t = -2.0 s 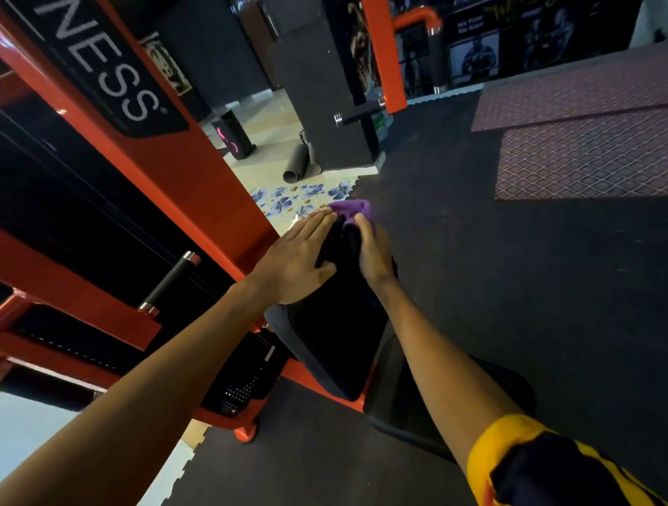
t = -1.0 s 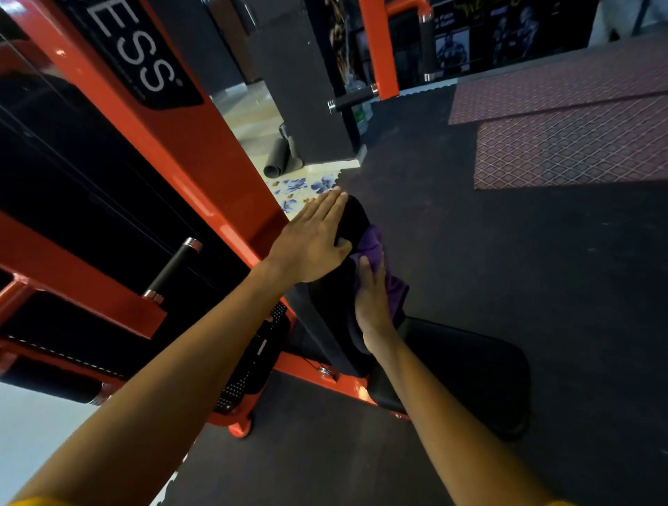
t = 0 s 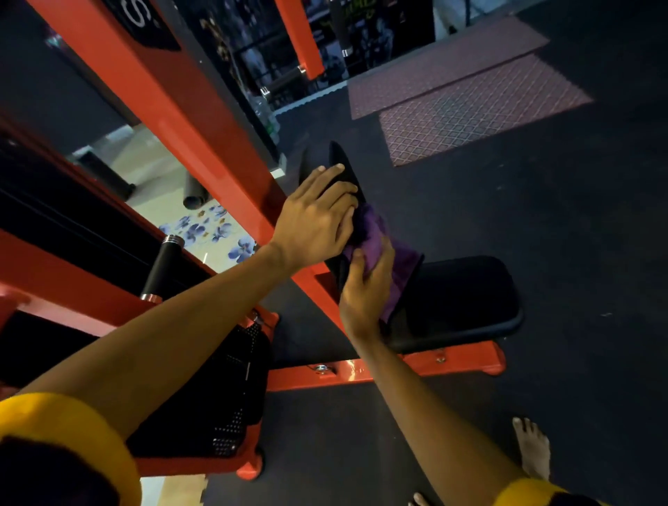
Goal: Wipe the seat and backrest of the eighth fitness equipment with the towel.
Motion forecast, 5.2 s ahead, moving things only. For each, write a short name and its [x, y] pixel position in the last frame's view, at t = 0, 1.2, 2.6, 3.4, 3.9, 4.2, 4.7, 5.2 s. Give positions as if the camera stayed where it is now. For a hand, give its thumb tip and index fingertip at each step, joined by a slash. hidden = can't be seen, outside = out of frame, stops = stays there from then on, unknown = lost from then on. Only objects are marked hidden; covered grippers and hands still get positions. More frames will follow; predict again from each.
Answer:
purple and black towel: [386, 259] [379, 263] [396, 214] [374, 216] [384, 224] [387, 236] [388, 242] [391, 254]
left hand: [345, 202]/[346, 200] [363, 225]/[352, 209] [380, 221]/[373, 182] [380, 228]/[371, 190] [379, 229]/[371, 193] [379, 230]/[371, 194] [380, 234]/[373, 199] [380, 244]/[373, 211]
right hand: [359, 248]/[375, 234] [370, 267]/[383, 248] [373, 197]/[368, 196] [376, 205]/[363, 218] [384, 217]/[378, 220] [380, 230]/[386, 237] [384, 236]/[380, 247] [387, 251]/[381, 250]

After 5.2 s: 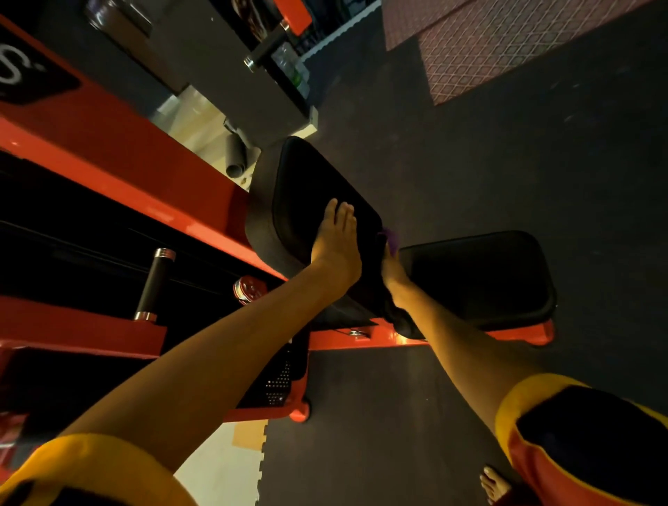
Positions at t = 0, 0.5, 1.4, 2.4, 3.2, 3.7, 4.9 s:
purple and black towel: [390, 242] [394, 268] [395, 314] [397, 310] [385, 324] [382, 368] outside
left hand: [359, 247]/[351, 207] [357, 259]/[352, 219] [356, 272]/[354, 232] [339, 290]/[350, 250] [344, 306]/[349, 262] [387, 373]/[374, 351] outside
right hand: [383, 241]/[381, 237] [384, 262]/[384, 250] [352, 295]/[378, 293] [367, 321]/[377, 306] [385, 293]/[374, 289] [397, 344]/[372, 349] outside

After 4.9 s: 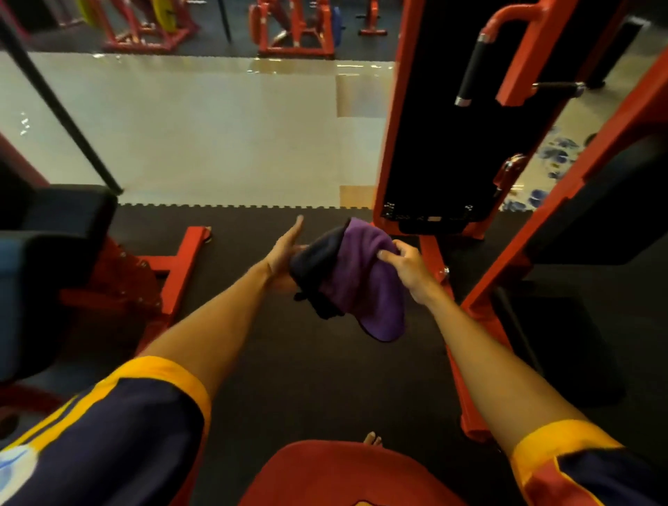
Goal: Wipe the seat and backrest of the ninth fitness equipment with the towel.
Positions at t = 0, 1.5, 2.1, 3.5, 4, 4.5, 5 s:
purple and black towel: [353, 275] outside outside outside outside outside outside
left hand: [315, 222]/[335, 253] outside outside outside outside outside outside
right hand: [374, 256]/[375, 251] outside outside outside outside outside outside

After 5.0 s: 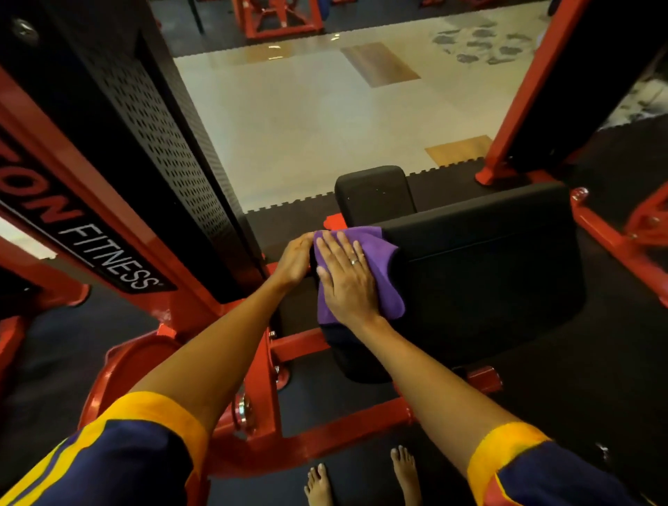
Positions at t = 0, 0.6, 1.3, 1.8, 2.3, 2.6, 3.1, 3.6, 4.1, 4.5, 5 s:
purple and black towel: [359, 276] [352, 290] [407, 290] [416, 295] [422, 311] [381, 334] [388, 365] [380, 368] [375, 367] [401, 372] [425, 360]
left hand: [311, 239]/[326, 238] [315, 239]/[330, 237] [330, 236]/[337, 229] [335, 240]/[340, 226] [360, 246]/[370, 224] [370, 269]/[382, 246] [384, 307]/[406, 286] [389, 308]/[409, 282] [385, 312]/[412, 296] stops
right hand: [321, 265]/[327, 238] [321, 283]/[335, 247] [382, 272]/[399, 243] [398, 271]/[412, 246] [401, 285]/[441, 271] [352, 315]/[380, 292] [368, 343]/[397, 327] [357, 344]/[382, 329] [370, 346]/[409, 363] [441, 455]/[475, 473] [442, 348]/[467, 367]

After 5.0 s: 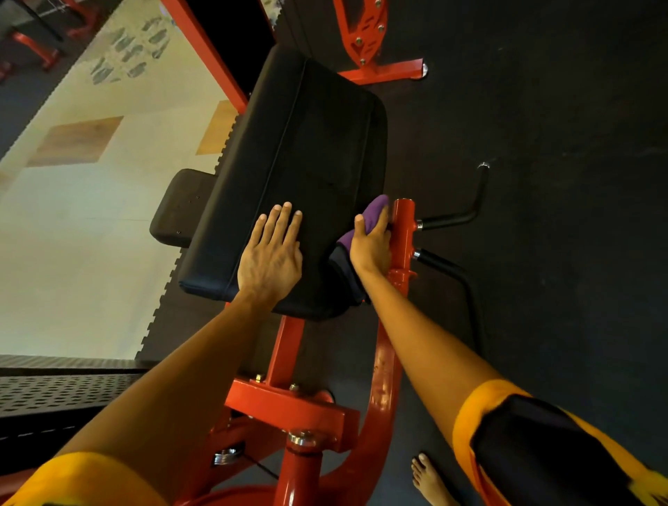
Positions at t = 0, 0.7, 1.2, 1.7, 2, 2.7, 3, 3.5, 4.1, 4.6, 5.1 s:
purple and black towel: [359, 240] [347, 240] [325, 211] [318, 213] [304, 177] [289, 188] [271, 165] [275, 151] [293, 162] [308, 159] [349, 168]
left hand: [296, 241]/[291, 210] [297, 237]/[278, 206] [292, 233]/[263, 204] [283, 227]/[248, 205] [266, 223]/[227, 205] [258, 221]/[217, 209] [257, 223]/[216, 209] [249, 198]/[214, 195] [257, 194]/[215, 192] [271, 174]/[242, 165] [316, 163]/[296, 142]
right hand: [355, 218]/[381, 210] [317, 242]/[321, 212] [296, 226]/[288, 195] [297, 229]/[278, 201] [274, 183]/[262, 153] [281, 218]/[248, 194] [235, 178]/[221, 156] [240, 166]/[225, 142] [275, 195]/[255, 159] [287, 189]/[273, 154] [324, 184]/[323, 152]

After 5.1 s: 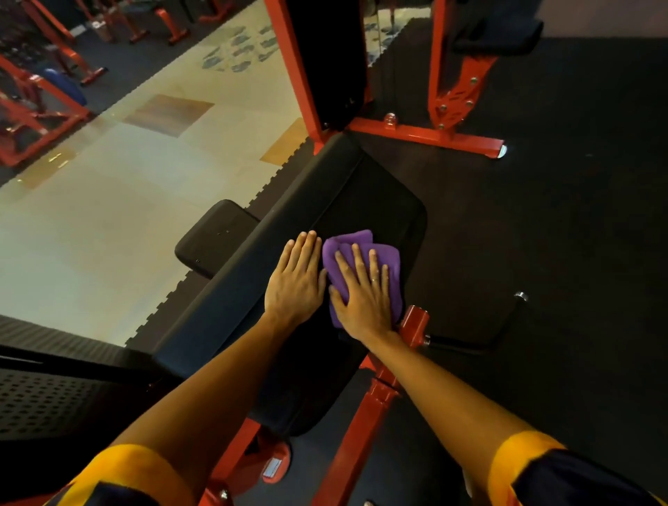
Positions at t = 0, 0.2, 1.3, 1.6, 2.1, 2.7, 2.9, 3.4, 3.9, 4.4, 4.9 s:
purple and black towel: [362, 280] [384, 263] [398, 282] [384, 299] [387, 282] [373, 236] [344, 227] [325, 218] [310, 216] [326, 191] [359, 173]
left hand: [329, 271]/[317, 240] [326, 266]/[313, 235] [325, 266]/[313, 233] [325, 267]/[313, 234] [328, 267]/[314, 234] [327, 267]/[314, 234] [326, 265]/[309, 232] [297, 252]/[269, 231] [297, 251]/[267, 232] [299, 236]/[271, 220] [320, 196]/[290, 185]
right hand: [332, 289]/[343, 254] [356, 255]/[376, 230] [402, 268]/[415, 270] [389, 282]/[413, 284] [368, 265]/[387, 245] [348, 226]/[358, 199] [317, 231]/[315, 205] [304, 238]/[289, 209] [291, 241]/[274, 211] [303, 210]/[288, 180] [333, 184]/[328, 152]

